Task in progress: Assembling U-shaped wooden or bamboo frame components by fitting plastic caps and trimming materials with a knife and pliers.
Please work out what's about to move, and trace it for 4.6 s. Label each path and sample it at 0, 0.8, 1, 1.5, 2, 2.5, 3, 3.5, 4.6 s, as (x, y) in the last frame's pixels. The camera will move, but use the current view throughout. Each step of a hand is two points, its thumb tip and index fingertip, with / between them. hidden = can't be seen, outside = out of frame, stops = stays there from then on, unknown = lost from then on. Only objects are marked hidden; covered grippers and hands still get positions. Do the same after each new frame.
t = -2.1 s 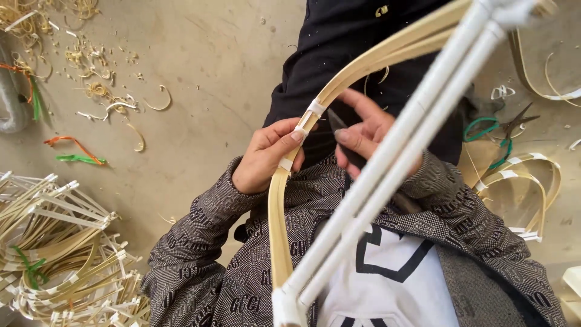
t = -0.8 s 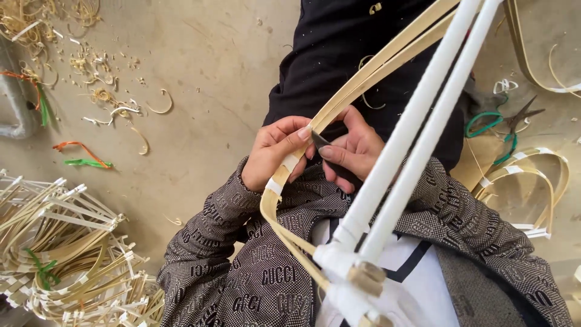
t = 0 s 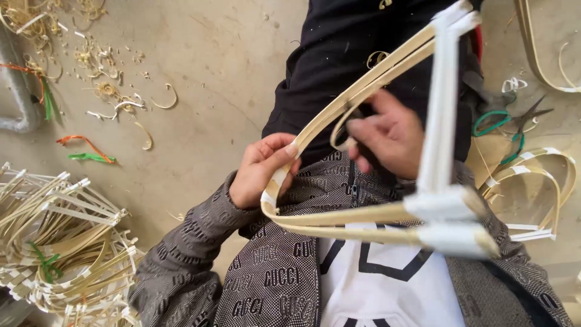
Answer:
U-shaped bamboo frame with white crossbars: (331, 114) (339, 106) (323, 141) (337, 102) (343, 101) (334, 117) (343, 158) (343, 110) (342, 108)
knife with wooden handle: (365, 150) (347, 158) (348, 158) (350, 160) (343, 165) (342, 169) (368, 100) (342, 177) (343, 176)
left hand: (291, 148)/(301, 146) (291, 154)/(300, 153) (293, 158)/(307, 150) (303, 129)/(316, 125) (300, 143)/(315, 134) (284, 165)/(300, 158) (288, 168)/(304, 159) (301, 147)/(316, 140) (301, 133)/(314, 147)
right hand: (354, 122)/(348, 100) (332, 142)/(324, 132) (340, 135)/(335, 123) (337, 135)/(338, 111) (325, 144)/(319, 128) (332, 147)/(325, 130) (377, 113)/(375, 87) (324, 157)/(321, 129) (326, 156)/(321, 125)

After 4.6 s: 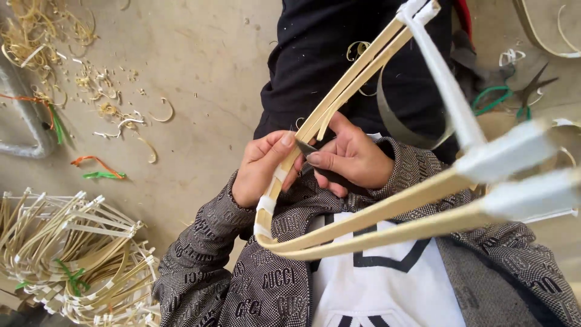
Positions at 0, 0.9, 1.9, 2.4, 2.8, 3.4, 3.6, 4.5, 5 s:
U-shaped bamboo frame with white crossbars: (327, 109) (314, 143) (272, 196) (248, 181) (192, 72) (324, 180) (322, 165) (399, 165) (321, 199)
knife with wooden handle: (334, 177) (327, 182) (326, 138) (326, 111) (415, 89) (373, 123) (401, 116) (320, 179) (340, 134)
left hand: (288, 138)/(302, 150) (287, 168)/(303, 159) (260, 177)/(277, 172) (261, 146)/(280, 139) (216, 93)/(216, 77) (265, 109)/(267, 82) (221, 127)/(268, 124) (271, 113)/(292, 101) (248, 155)/(268, 149)
right hand: (314, 159)/(308, 127) (316, 167)/(308, 145) (334, 159)/(329, 126) (326, 85)/(302, 57) (390, 10)/outside (339, 63)/(337, 96) (364, 56)/(369, 94) (298, 161)/(295, 130) (337, 121)/(333, 99)

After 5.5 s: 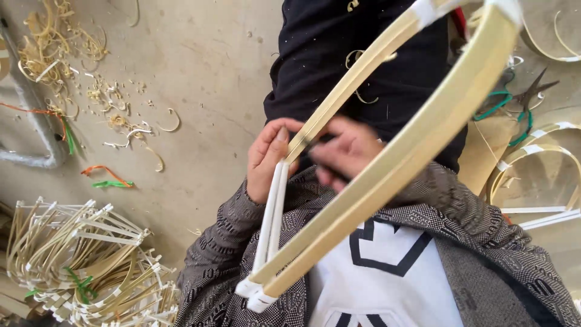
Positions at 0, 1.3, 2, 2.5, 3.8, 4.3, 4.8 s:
U-shaped bamboo frame with white crossbars: (386, 177) (392, 195) (429, 200) (369, 177) (386, 185) (377, 197) (313, 153)
knife with wooden handle: (329, 168) (339, 174) (331, 182) (365, 141) (352, 158) (363, 155) (363, 170)
left hand: (280, 133)/(297, 130) (282, 140)/(297, 141) (287, 132)/(302, 131) (276, 141)/(291, 142) (275, 141)/(290, 141) (270, 153)/(284, 153) (291, 143)/(308, 144)
right hand: (320, 149)/(312, 128) (318, 156)/(308, 142) (311, 162)/(297, 130) (351, 115)/(342, 104) (333, 135)/(325, 125) (335, 133)/(329, 132) (339, 137)/(332, 125)

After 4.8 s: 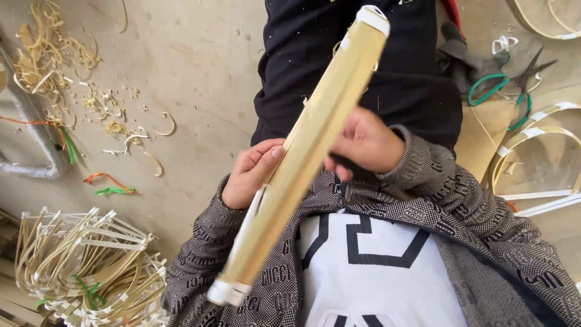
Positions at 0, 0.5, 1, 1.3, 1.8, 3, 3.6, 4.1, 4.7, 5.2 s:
U-shaped bamboo frame with white crossbars: (304, 154) (359, 200) (337, 224) (328, 241) (312, 238) (310, 252) (276, 222) (282, 126) (292, 132) (308, 116)
knife with wooden handle: (354, 168) (342, 163) (328, 174) (323, 182) (305, 151) (299, 144) (333, 164) (345, 116) (363, 45) (421, 140)
left hand: (280, 146)/(298, 146) (276, 174)/(293, 170) (289, 165)/(306, 156) (285, 182)/(301, 171) (271, 206)/(286, 194) (274, 197)/(289, 183) (279, 179)/(292, 154) (281, 141)/(299, 136) (299, 104)/(312, 82) (293, 110)/(296, 84)
right hand: (327, 137)/(319, 126) (316, 153)/(310, 141) (310, 161)/(304, 133) (309, 169)/(299, 155) (320, 165)/(313, 147) (311, 184)/(303, 157) (317, 174)/(312, 138) (318, 147)/(312, 113) (344, 51)/(341, 6) (354, 75)/(343, 43)

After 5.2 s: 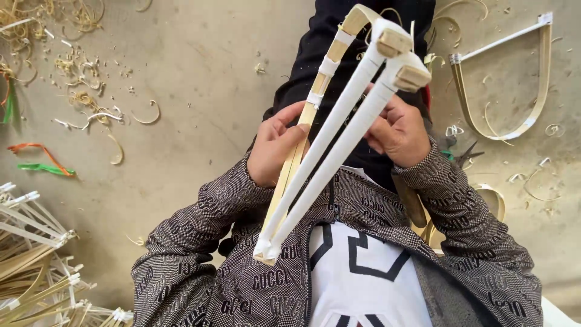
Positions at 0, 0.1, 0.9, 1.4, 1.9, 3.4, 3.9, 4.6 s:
U-shaped bamboo frame with white crossbars: (313, 136) (314, 136) (303, 131) (313, 142) (310, 133) (303, 136) (300, 139) (313, 127)
knife with wooden handle: (404, 186) (402, 187) (406, 185) (409, 184) (421, 192) (365, 123) (392, 175) (386, 182)
left hand: (304, 127)/(310, 106) (305, 128)/(312, 105) (302, 127)/(311, 104) (309, 131)/(318, 106) (311, 133)/(318, 106) (302, 136)/(315, 125) (302, 138)/(311, 124) (289, 144)/(301, 137)
right hand: (367, 116)/(362, 88) (360, 123)/(354, 90) (346, 114)/(342, 80) (348, 125)/(339, 88) (352, 113)/(340, 91) (342, 126)/(352, 82) (355, 125)/(351, 91) (350, 99)/(357, 69)

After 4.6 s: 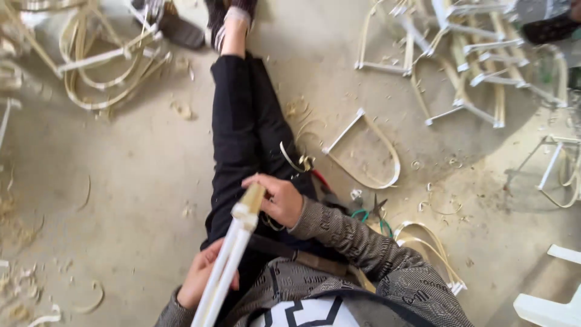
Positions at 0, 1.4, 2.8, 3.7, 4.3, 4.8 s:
U-shaped bamboo frame with white crossbars: (238, 232) (258, 184) (270, 182) (218, 253) (209, 277) (235, 292)
red-handled pruning shears: (316, 175) (316, 175) (316, 175) (316, 175) (316, 175) (331, 126)
left hand: (226, 254)/(236, 243) (215, 227)/(230, 205) (223, 234)/(237, 210) (242, 202)/(246, 187) (234, 222)/(239, 199) (242, 225)/(249, 203)
right hand: (251, 201)/(248, 181) (268, 182)/(258, 179) (281, 184)/(268, 177) (243, 241)/(243, 232) (333, 166)/(334, 158) (355, 136)/(355, 129)

